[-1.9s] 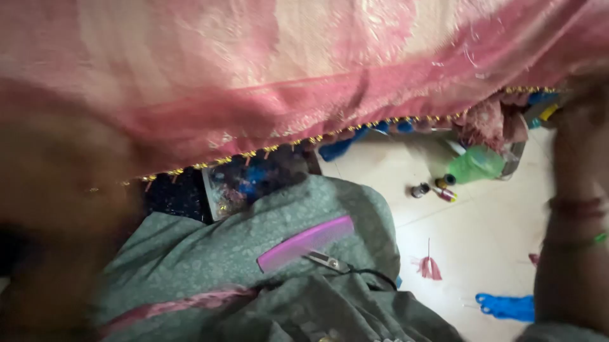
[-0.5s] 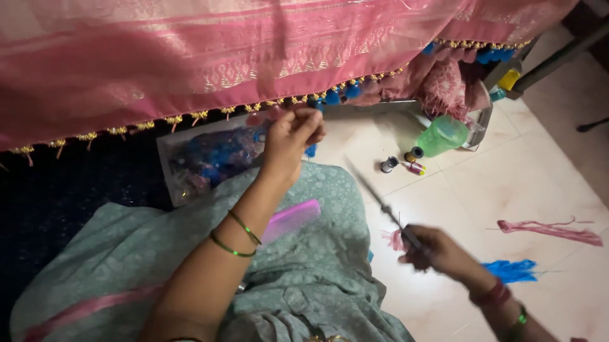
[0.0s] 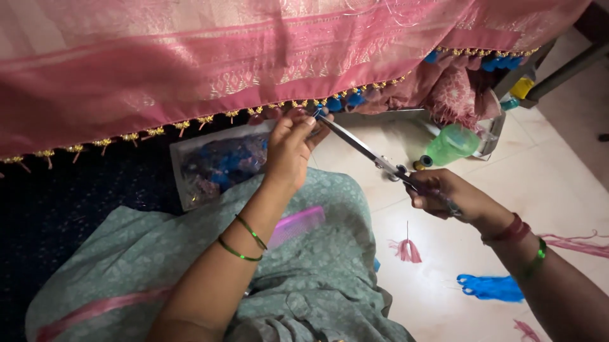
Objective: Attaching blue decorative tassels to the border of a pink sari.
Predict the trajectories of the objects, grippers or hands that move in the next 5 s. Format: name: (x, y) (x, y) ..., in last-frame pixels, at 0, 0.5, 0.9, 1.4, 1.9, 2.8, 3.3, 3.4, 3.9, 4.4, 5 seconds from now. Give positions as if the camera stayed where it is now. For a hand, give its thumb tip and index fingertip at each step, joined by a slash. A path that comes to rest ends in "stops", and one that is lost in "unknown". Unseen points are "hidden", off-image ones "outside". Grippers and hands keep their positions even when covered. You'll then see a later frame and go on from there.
black-handled metal scissors: (392, 170) (412, 153) (407, 129) (390, 115) (392, 110) (369, 113) (346, 221) (328, 235) (314, 247) stops
blue silk thread bundle: (317, 119) (304, 130) (303, 131) (301, 130) (300, 123) (307, 137) (276, 186) (270, 197) (252, 218) (225, 204) (196, 189)
left hand: (309, 120)/(307, 113) (308, 103)/(299, 89) (312, 114)/(318, 114) (310, 124)/(306, 120) (308, 108)/(313, 110) (313, 119)/(314, 122) (275, 202)/(282, 205) (267, 219)/(274, 222) (240, 229)/(250, 230) (219, 184)/(226, 180) (236, 212)/(215, 193)
right hand: (411, 204)/(418, 202) (433, 192)/(437, 183) (432, 166)/(440, 145) (413, 154)/(424, 121) (424, 150)/(423, 117) (403, 143)/(403, 126) (380, 230)/(374, 217) (367, 238)/(357, 229) (295, 203)/(282, 200) (280, 209)/(271, 203) (243, 176)/(242, 163)

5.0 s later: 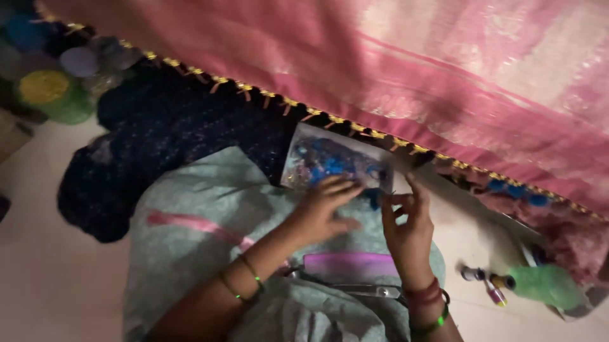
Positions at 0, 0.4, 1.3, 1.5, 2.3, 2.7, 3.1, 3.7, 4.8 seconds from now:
blue silk thread bundle: (374, 198) (414, 219) (487, 263) (536, 310) (485, 283) (467, 255) (497, 263) (410, 228) hidden
pink sari with gold beaded border: (390, 66) (390, 66) (390, 66) (390, 66) (390, 66) (390, 66) (437, 93) (427, 114) (436, 123)
left hand: (356, 220)/(349, 192) (340, 224)/(332, 222) (391, 211)/(392, 196) (472, 174)/(472, 158) (445, 259)/(460, 234) (393, 258)/(389, 253) (429, 189)/(430, 169) (421, 206)/(423, 201) (426, 228)/(426, 227)
right hand: (388, 198)/(397, 187) (517, 210)/(513, 206) (606, 291)/(600, 290) (587, 306)/(582, 306) (497, 278)/(501, 269) (604, 262)/(604, 252) (536, 250)/(543, 242) (437, 226)/(440, 211) (444, 237)/(464, 227)

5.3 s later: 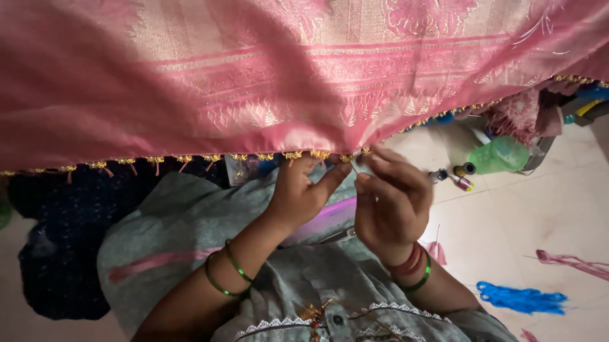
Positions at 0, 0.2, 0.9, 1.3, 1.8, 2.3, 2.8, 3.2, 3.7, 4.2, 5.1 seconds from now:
blue silk thread bundle: hidden hidden (414, 125) (415, 148) (388, 201) (347, 199) (336, 191) (327, 172) (332, 175) (337, 178) (328, 189)
pink sari with gold beaded border: (304, 76) (304, 74) (299, 68) (294, 64) (303, 73) (298, 87) (295, 87) (296, 79) (295, 73) (296, 72) (301, 75)
left hand: (344, 166)/(341, 162) (345, 167)/(350, 164) (343, 164)/(346, 167) (335, 155)/(342, 157) (330, 159)/(337, 157) (325, 162)/(331, 158) (331, 167)/(336, 166) (323, 177)/(333, 175) (326, 147)/(334, 150) (331, 146)/(338, 146) (332, 160)/(336, 159)
right hand: (362, 173)/(368, 173) (375, 154)/(379, 145) (608, 109)/(540, 88) outside/(578, 195) (530, 243)/(530, 235) (406, 253)/(386, 255) (368, 233)/(350, 236) (344, 158)/(340, 153) (337, 174)/(324, 183) (341, 198)/(330, 205) (328, 212)/(317, 228)

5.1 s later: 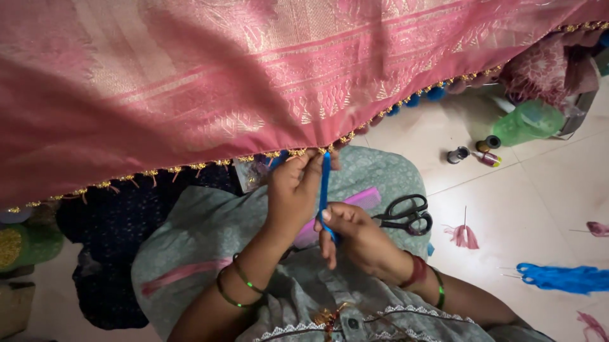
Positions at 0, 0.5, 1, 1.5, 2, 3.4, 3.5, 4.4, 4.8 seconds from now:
pink plastic comb: (347, 206) (347, 206) (347, 206) (347, 206) (342, 211) (371, 153) (369, 170) (370, 165) (358, 214)
blue silk thread bundle: (324, 188) (325, 166) (330, 169) (327, 173) (318, 161) (324, 179) (324, 179) (320, 183) (321, 173)
pink sari with gold beaded border: (290, 74) (291, 72) (289, 78) (273, 117) (284, 90) (284, 70) (281, 68) (284, 70) (281, 67)
left hand: (324, 159)/(329, 157) (323, 167)/(334, 164) (318, 153)/(317, 143) (322, 142)/(333, 144) (320, 134)/(333, 145) (324, 145)/(334, 155) (326, 144)/(335, 153) (328, 146)/(338, 153) (328, 150)/(340, 155)
right hand: (328, 211)/(319, 228) (339, 165)/(335, 157) (333, 165)/(322, 172) (348, 197)/(347, 191) (373, 208)/(360, 196) (395, 155)/(374, 149) (397, 156)/(375, 147) (396, 155)/(379, 149) (377, 215)/(361, 205)

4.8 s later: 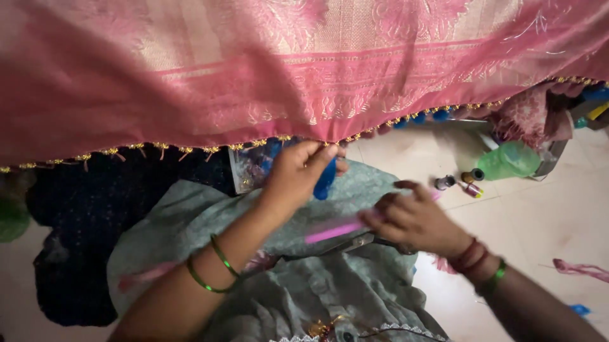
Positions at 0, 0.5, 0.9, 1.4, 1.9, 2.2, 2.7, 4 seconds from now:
pink plastic comb: (366, 219) (333, 219) stops
blue silk thread bundle: (325, 179) (327, 186) (344, 167) (334, 194) (353, 184) (334, 168) (335, 176) (348, 175)
pink sari with gold beaded border: (300, 69) (301, 73) (314, 61) (321, 67) (323, 63) (322, 63) (317, 54) (311, 70)
thin gold thread: hidden hidden hidden hidden (526, 28) (526, 28) (503, 35) hidden
left hand: (335, 156)/(345, 163) (326, 183)/(326, 180) (346, 157)/(351, 157) (334, 172)/(327, 164) (339, 157)/(348, 156) (338, 153)/(342, 151) (339, 151)/(338, 151) (346, 150)/(354, 151)
right hand: (374, 225)/(361, 214) (333, 160)/(325, 164) (342, 171)/(350, 163) (343, 159)/(336, 173) (362, 173)/(361, 170) (506, 78)/(509, 69) (509, 62)/(509, 65) (383, 177)/(388, 159)

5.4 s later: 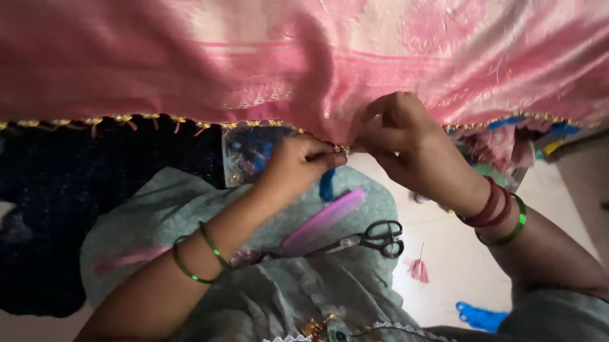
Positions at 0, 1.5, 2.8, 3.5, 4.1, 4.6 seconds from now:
blue silk thread bundle: (327, 183) (302, 157) (292, 145) (321, 161) (330, 147) (326, 149)
pink sari with gold beaded border: (304, 63) (297, 46) (303, 38) (328, 54) (332, 60) (330, 59)
thin gold thread: (346, 151) hidden hidden (339, 136) stops
left hand: (344, 163)/(344, 159) (321, 145)/(318, 139) (313, 139)/(309, 133) (331, 144)/(331, 138) (329, 148)/(322, 143) (334, 149)/(322, 144)
right hand: (369, 146)/(359, 140) (348, 146)/(324, 141) (317, 123)/(292, 115) (344, 137)/(346, 137) (346, 147)/(343, 150) (343, 140)/(341, 141)

